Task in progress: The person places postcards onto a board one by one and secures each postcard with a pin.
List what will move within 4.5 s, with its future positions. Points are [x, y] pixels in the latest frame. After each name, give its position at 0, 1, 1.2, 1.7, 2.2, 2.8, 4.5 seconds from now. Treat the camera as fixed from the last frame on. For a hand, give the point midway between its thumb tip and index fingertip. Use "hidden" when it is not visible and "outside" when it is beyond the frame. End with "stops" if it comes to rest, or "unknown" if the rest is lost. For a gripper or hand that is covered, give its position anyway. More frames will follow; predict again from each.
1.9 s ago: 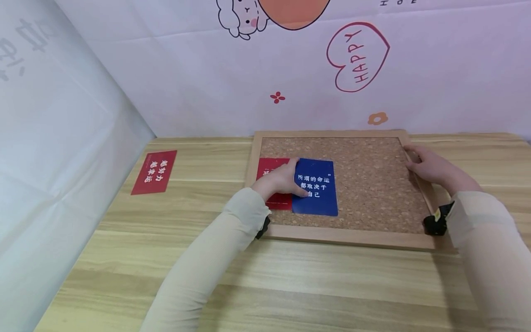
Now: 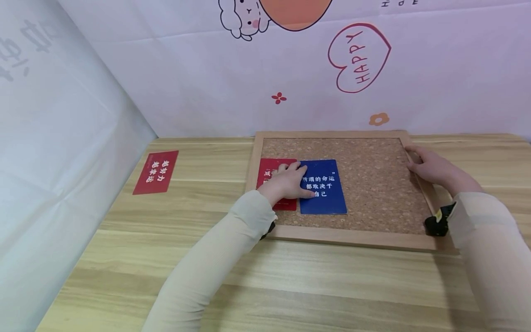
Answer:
blue postcard with white text: [322, 186] [324, 186] [324, 186] [324, 186] [323, 187] [323, 190] [325, 198]

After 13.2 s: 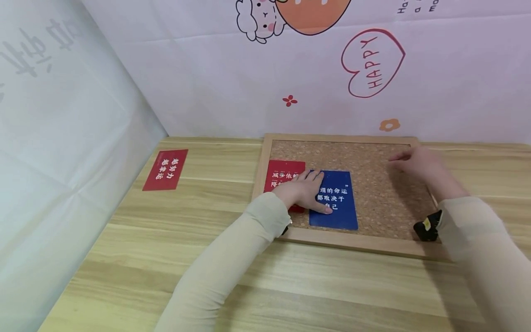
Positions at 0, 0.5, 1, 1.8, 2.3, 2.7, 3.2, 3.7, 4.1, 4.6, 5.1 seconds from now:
small pin: [388, 161] [361, 172] [344, 181] [335, 184] [331, 183] stops
right hand: [396, 161] [368, 172] [350, 182] [341, 185] [337, 185] stops

